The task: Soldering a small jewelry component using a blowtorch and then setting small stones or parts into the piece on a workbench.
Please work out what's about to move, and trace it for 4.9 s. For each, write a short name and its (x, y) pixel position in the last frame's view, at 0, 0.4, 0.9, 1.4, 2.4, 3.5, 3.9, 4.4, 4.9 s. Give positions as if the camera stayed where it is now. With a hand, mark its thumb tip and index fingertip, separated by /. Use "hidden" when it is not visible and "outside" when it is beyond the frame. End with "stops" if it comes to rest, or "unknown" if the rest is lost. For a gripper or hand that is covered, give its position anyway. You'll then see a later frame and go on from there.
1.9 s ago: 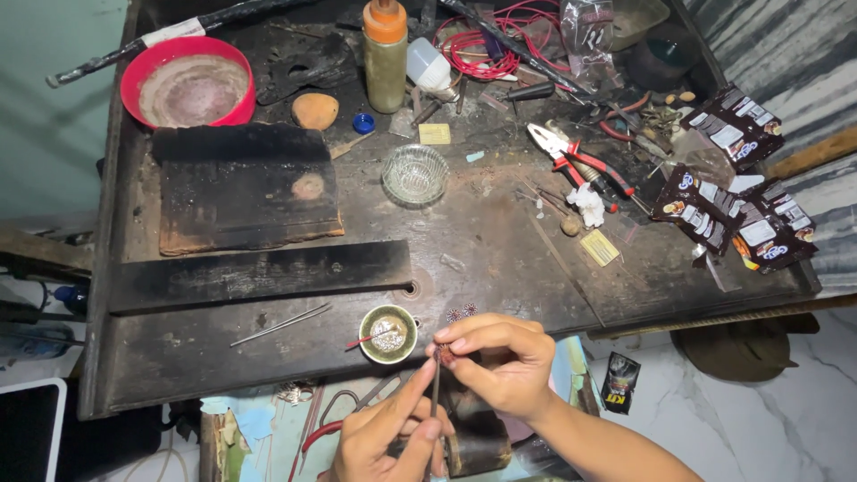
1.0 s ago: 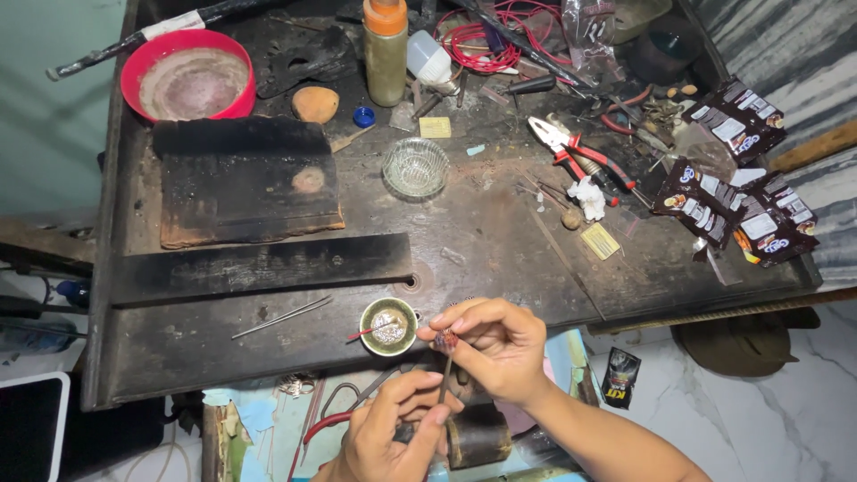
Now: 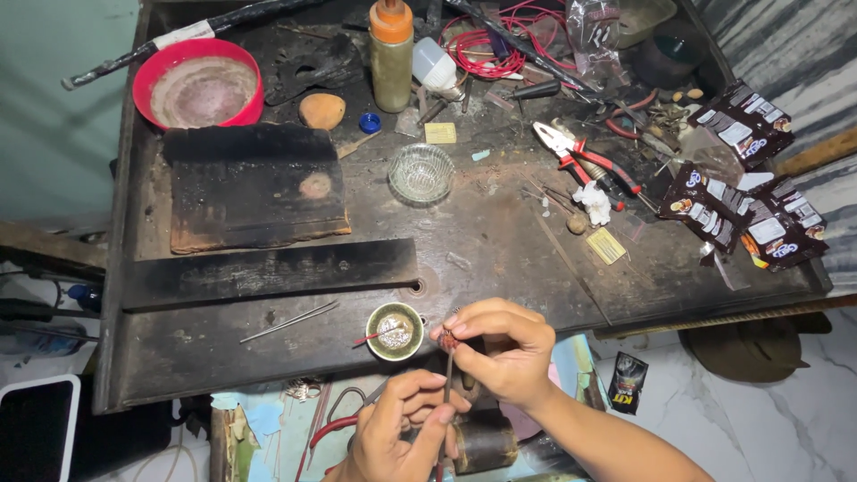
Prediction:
left hand: (447, 409)/(441, 384) (452, 409)/(440, 381) (451, 412)/(442, 383) (451, 411)/(441, 383) (443, 408)/(433, 376) (429, 406)/(432, 375) stops

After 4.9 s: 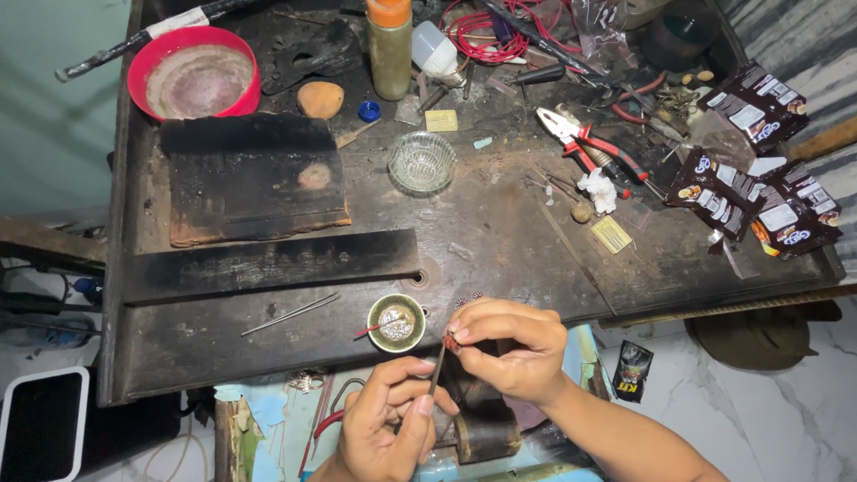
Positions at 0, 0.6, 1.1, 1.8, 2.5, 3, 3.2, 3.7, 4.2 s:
copper-red jewelry piece: (450, 340) (454, 335) (456, 328) (454, 327) (455, 337) (456, 337) (456, 335) (455, 332) (466, 314)
red-handled needle file: (433, 392) (439, 394) (447, 404) (453, 391) (442, 388) (435, 384) (434, 384) (438, 384) hidden
left hand: (427, 399)/(431, 368) (442, 402)/(430, 375) (451, 413)/(444, 383) (461, 407)/(454, 370) (448, 397)/(440, 361) (437, 394)/(436, 355) (435, 394)/(435, 355) (442, 395)/(439, 359) (448, 432)/(435, 420)
right hand: (453, 343)/(462, 341) (454, 337)/(472, 327) (455, 330)/(476, 320) (453, 332)/(464, 327) (454, 334)/(468, 330) (455, 332)/(469, 327) (456, 334)/(471, 322) (459, 331)/(473, 316) (468, 318)/(487, 303)

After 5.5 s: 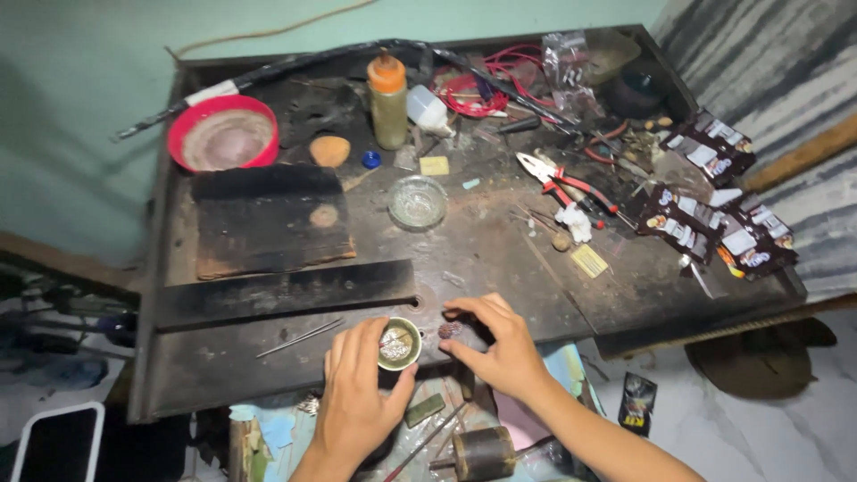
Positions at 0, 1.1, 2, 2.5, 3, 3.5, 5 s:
copper-red jewelry piece: (446, 331) hidden (335, 214) stops
small green bowl: (396, 344) (484, 272) (504, 173) stops
long black block: (287, 292) (287, 292) (287, 292) (291, 296) (291, 296) (272, 243) (274, 226)
left hand: (411, 369)/(390, 325) (496, 290)/(476, 236) (354, 257)/(324, 212) (175, 309)/(124, 304) (189, 301)/(154, 302) (185, 246)/(134, 254) (425, 329)/(417, 323)
right hand: (442, 344)/(445, 306) (511, 351)/(529, 362) (500, 345)/(498, 341) (407, 306)/(422, 265) (403, 303)/(420, 259) (376, 263)/(398, 212) (460, 336)/(455, 326)

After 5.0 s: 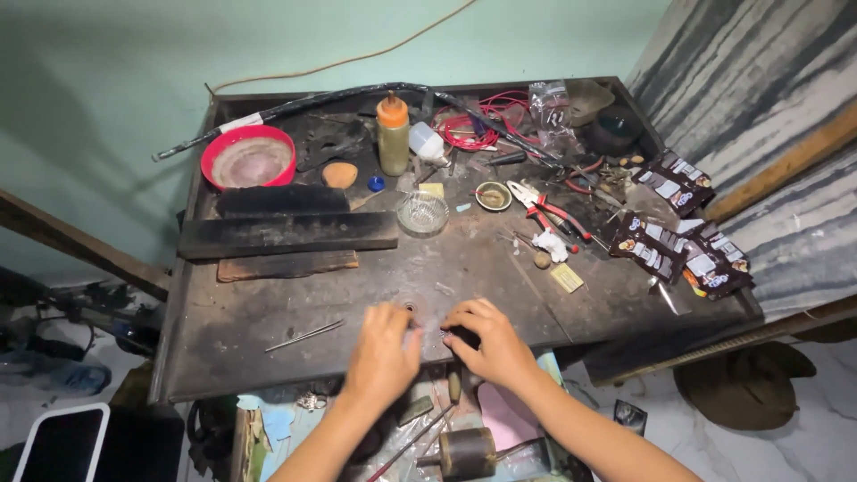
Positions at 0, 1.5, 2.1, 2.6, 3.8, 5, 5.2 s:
wooden cylinder with metal spike: (467, 453) (467, 453) (467, 453) (467, 453) (467, 453) (431, 441) (394, 372)
tiny flower-shaped jewelry part: hidden hidden (351, 322) hidden (327, 326) stops
tiny flower-shaped jewelry part: hidden hidden (367, 319) hidden (333, 318) stops
left hand: (416, 330)/(409, 325) (324, 286)/(323, 268) (298, 324)/(298, 324) (369, 331)/(376, 315) (331, 324)/(333, 310) (425, 446)/(428, 414) (393, 390)/(397, 354)
right hand: (447, 336)/(443, 327) (442, 326)/(436, 320) (370, 321)/(366, 299) (455, 300)/(450, 289) (495, 380)/(504, 391) (462, 399)/(451, 379) (468, 393)/(461, 377)

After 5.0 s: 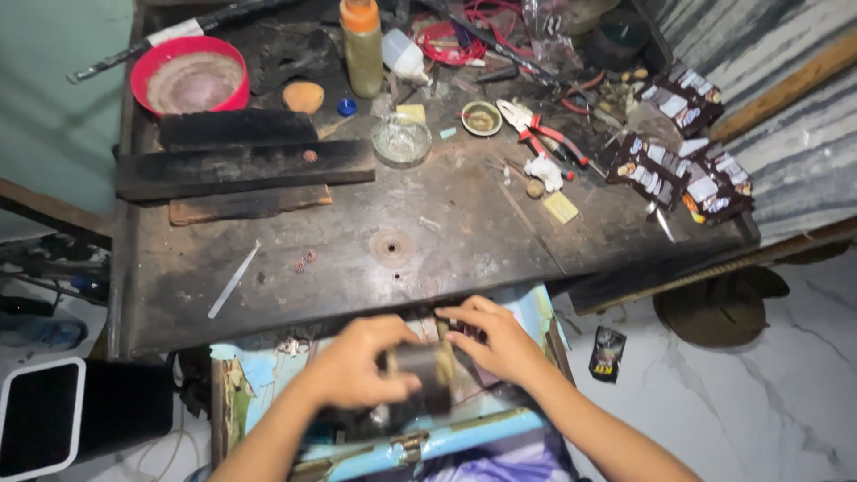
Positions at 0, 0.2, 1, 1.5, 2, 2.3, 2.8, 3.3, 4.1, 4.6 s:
wooden cylinder with metal spike: (420, 378) (378, 312) (388, 324) (397, 343) (372, 333) (378, 330) (375, 329) (372, 332) (374, 299) (379, 304)
pink cloth: (498, 344) (498, 344) (498, 344) (498, 344) (504, 367) (513, 340) stops
thin metal rod: hidden (469, 400) (469, 400) (469, 400) (469, 400) (469, 400) (469, 400) (469, 400) (424, 331) (425, 336)
left hand: (414, 383)/(416, 351) (377, 329)/(380, 293) (411, 348)/(386, 309) (399, 375)/(397, 323) (380, 349)/(375, 312) (388, 349)/(380, 302) (390, 356)/(377, 294) (390, 354)/(374, 296) (361, 308)/(344, 266) (350, 309)/(366, 278)
right hand: (450, 334)/(439, 315) (457, 328)/(449, 313) (440, 321)/(439, 313) (442, 329)/(440, 322) (509, 347)/(492, 343) (449, 408)/(440, 400) (473, 352)/(471, 340) (480, 345)/(476, 339) (435, 351)/(428, 347) (438, 347)/(429, 325)

